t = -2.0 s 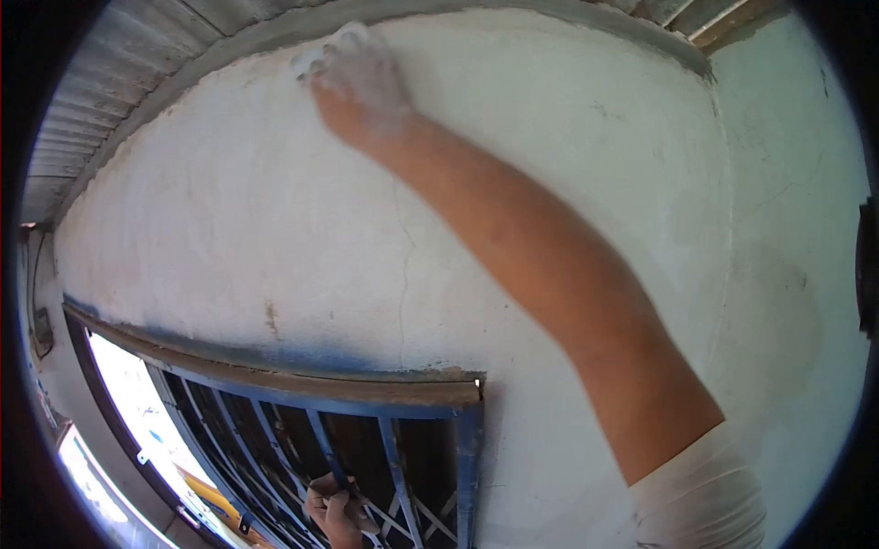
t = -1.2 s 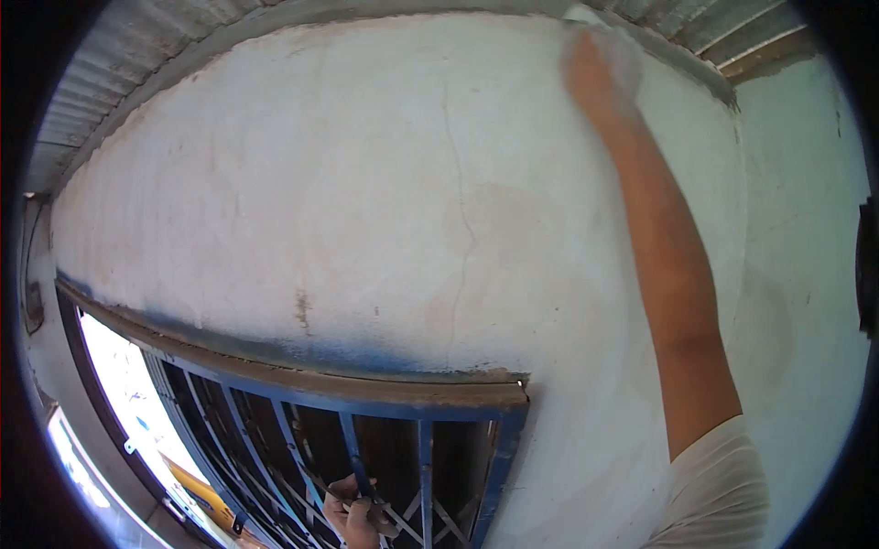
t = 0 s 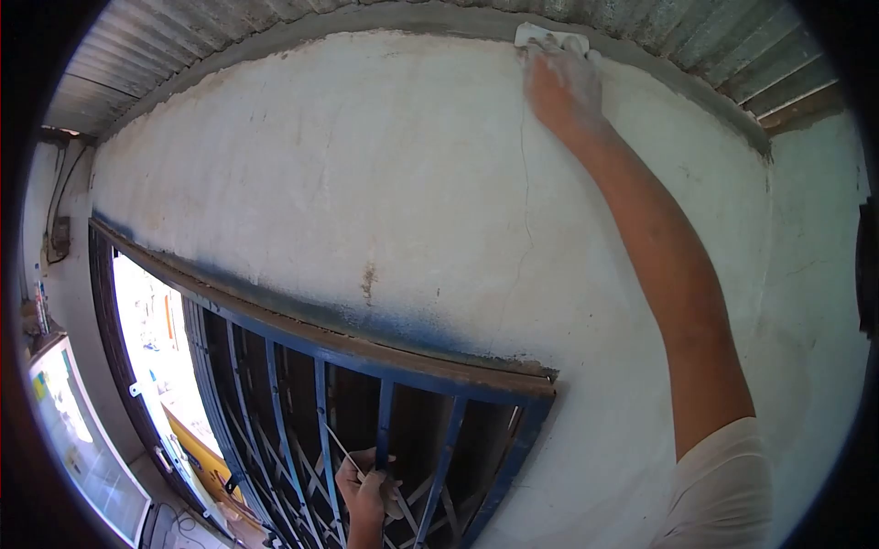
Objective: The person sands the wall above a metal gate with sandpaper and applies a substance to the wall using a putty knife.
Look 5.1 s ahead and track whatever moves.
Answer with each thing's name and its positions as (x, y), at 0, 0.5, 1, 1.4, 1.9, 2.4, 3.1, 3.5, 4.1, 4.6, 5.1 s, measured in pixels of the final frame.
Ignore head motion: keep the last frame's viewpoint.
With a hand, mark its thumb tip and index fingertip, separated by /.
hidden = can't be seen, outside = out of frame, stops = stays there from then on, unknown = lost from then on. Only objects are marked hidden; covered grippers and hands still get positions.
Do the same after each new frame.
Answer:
folded sandpaper: (552, 43) (420, 26) (480, 31) (421, 22) (421, 20) (414, 56) (425, 52) (398, 31) (376, 87) (419, 46) (369, 211)
right hand: (530, 59)/(536, 52) (395, 49)/(400, 43) (461, 55)/(466, 39) (408, 50)/(414, 33) (399, 39)/(408, 23) (413, 75)/(419, 52) (421, 83)/(421, 51) (377, 57)/(386, 31) (363, 115)/(356, 97) (419, 73)/(419, 64) (379, 249)/(356, 229)

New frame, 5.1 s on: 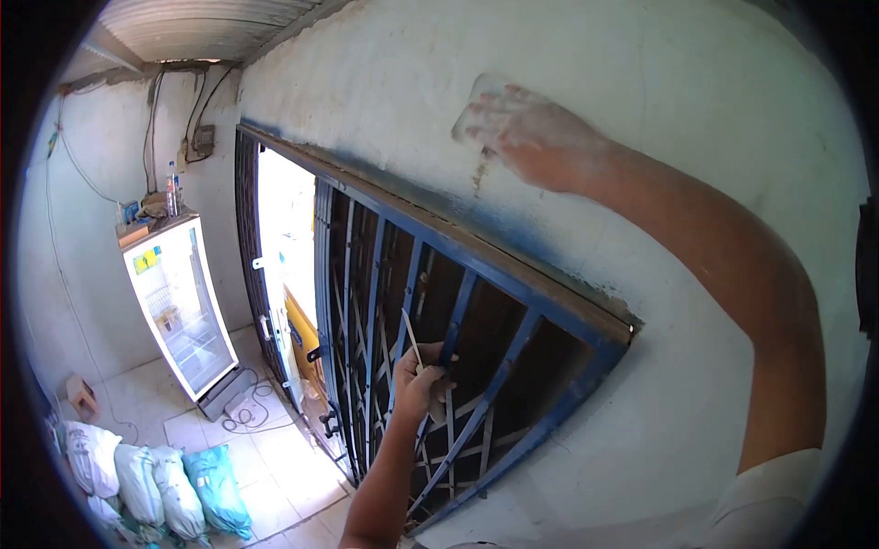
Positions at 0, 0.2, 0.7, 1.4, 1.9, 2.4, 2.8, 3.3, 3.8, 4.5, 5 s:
folded sandpaper: (483, 107) (537, 196) (481, 284) (446, 438) (396, 414) (376, 393) (349, 379) (296, 309) (527, 5) outside outside
putty knife: (418, 357) (438, 399) (443, 401) (370, 430) (377, 450) (398, 458) (403, 467) (506, 408) (510, 393) (503, 395) (498, 400)
left hand: (438, 371)/(444, 351) (439, 372)/(445, 349) (443, 369)/(448, 347) (390, 433)/(394, 401) (396, 428)/(396, 425) (372, 409)/(373, 406) (352, 397)/(352, 387) (316, 328)/(301, 292) (517, 27)/outside outside (567, 17)/outside
right hand: (487, 142)/(471, 123) (548, 240)/(527, 216) (513, 323)/(510, 299) (465, 410)/(440, 416) (430, 444)/(425, 425) (420, 491)/(401, 456) (428, 503)/(425, 483) (491, 445)/(502, 421) (488, 425)/(495, 402) (496, 414)/(495, 397) (495, 416)/(497, 398)

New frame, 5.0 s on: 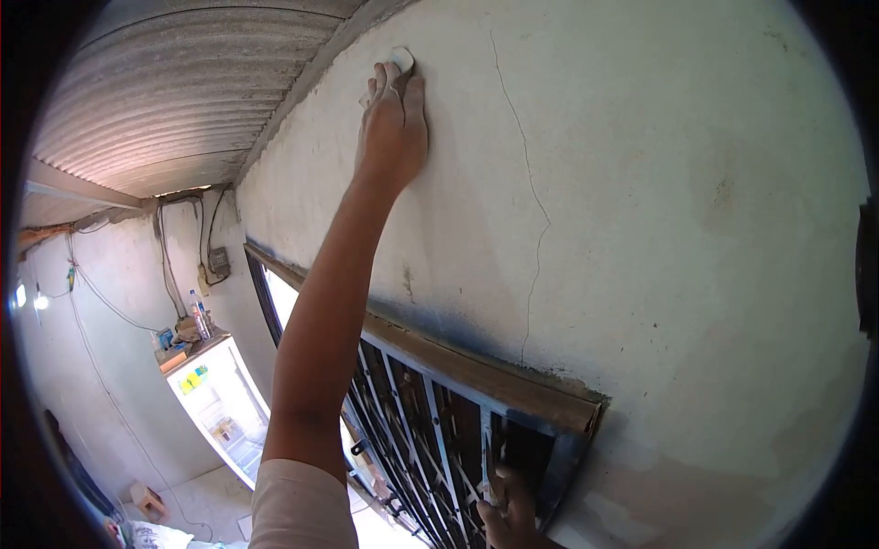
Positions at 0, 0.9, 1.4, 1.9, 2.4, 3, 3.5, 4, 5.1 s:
folded sandpaper: (396, 66) outside hidden outside (334, 124) (398, 485) (440, 467) stops
putty knife: (488, 483) (492, 490) (505, 494) (533, 484) (528, 478) (511, 472) (567, 508) hidden outside
left hand: (414, 80)/(396, 62) outside unknown
right hand: (487, 498)/(484, 482) (487, 493)/(488, 485) (484, 500)/(494, 490) (482, 501)/(490, 475) (482, 502)/(489, 483) (481, 502)/(487, 481) outside/(559, 513) unknown

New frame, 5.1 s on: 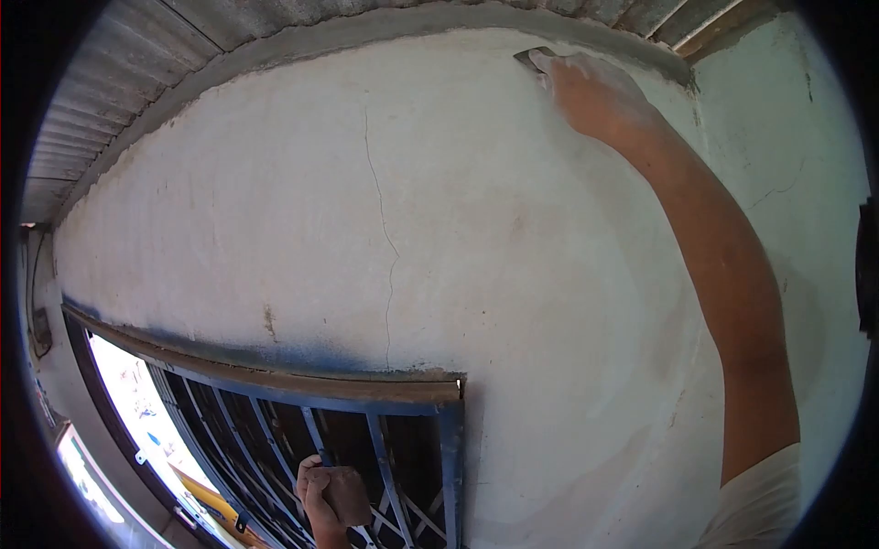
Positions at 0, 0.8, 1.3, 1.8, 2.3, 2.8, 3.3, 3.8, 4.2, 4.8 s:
folded sandpaper: (347, 497) (350, 496) (349, 496) (348, 496) (349, 495) (350, 495) (348, 495) (337, 504) (243, 492) (244, 111)
putty knife: (536, 63) (511, 43) (512, 64) (476, 47) (434, 43) (417, 48) (308, 450) (416, 474) stops
left hand: (323, 475)/(320, 460) (319, 470)/(331, 469) (326, 478)/(326, 465) (327, 478)/(326, 464) (329, 477)/(325, 464) (329, 477)/(326, 461) (328, 476)/(326, 457) (307, 492)/(303, 487) (216, 481)/(193, 469) (263, 103)/(245, 97)
right hand: (562, 75)/(560, 73) (526, 49)/(541, 64) (529, 75)/(531, 67) (494, 60)/(498, 53) (451, 45)/(459, 47) (433, 53)/(435, 42) (333, 484)/(327, 451) (403, 491)/(395, 460) (395, 487)/(392, 454) (395, 493)/(395, 457)

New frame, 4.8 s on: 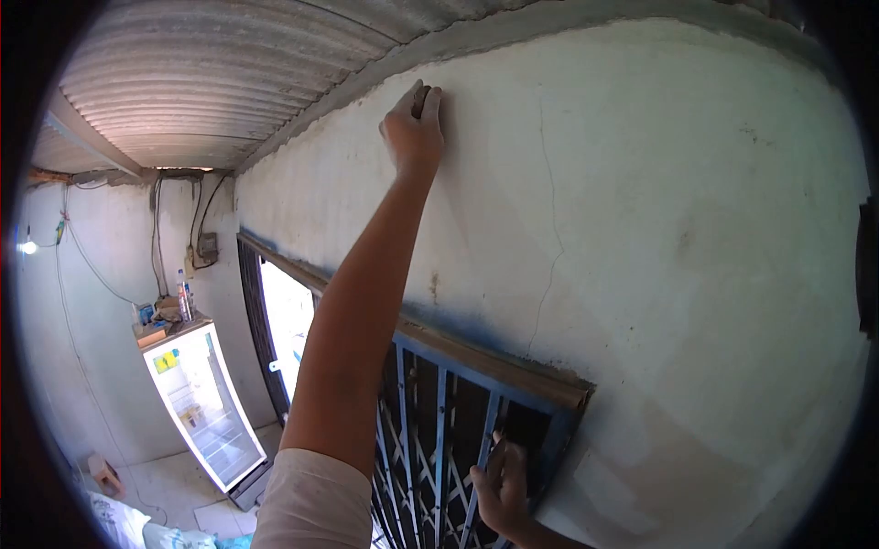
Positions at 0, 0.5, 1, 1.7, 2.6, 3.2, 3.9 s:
folded sandpaper: (422, 99) (441, 85) (445, 112) (421, 112) (417, 88) (427, 76) (441, 100)
putty knife: (497, 464) (494, 471) (483, 483) (488, 480) stops
left hand: (439, 93)/(422, 87) (451, 92)/(441, 77) (454, 121)/(446, 103) (435, 120)/(428, 104) (426, 95)/(415, 77) (437, 81)/(423, 69) (454, 113)/(440, 92)
right hand: (475, 470)/(496, 439) (482, 473)/(500, 448) (466, 480)/(478, 459) (471, 479)/(490, 446) (476, 482)/(492, 447) (478, 482)/(483, 453) (476, 486)/(478, 459)

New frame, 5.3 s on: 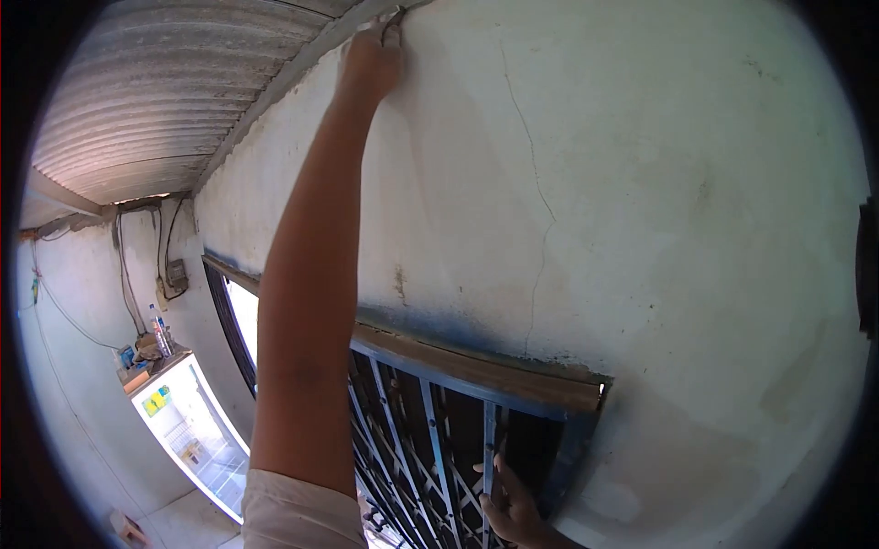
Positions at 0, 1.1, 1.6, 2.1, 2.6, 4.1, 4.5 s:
folded sandpaper: (389, 25) (425, 32) (570, 18) (507, 33) (498, 52) (295, 254) (294, 259)
left hand: (393, 27)/(384, 20) (435, 37)/(427, 19) (600, 45)/(574, 14) (535, 52)/(509, 33) (512, 71)/(496, 40) (302, 263)/(298, 248) (301, 267)/(296, 249)
right hand: (485, 494)/(488, 470) (486, 505)/(496, 462) (487, 506)/(497, 462) (489, 506)/(502, 461) (485, 505)/(495, 462) (483, 498)/(497, 454) (482, 496)/(497, 453)

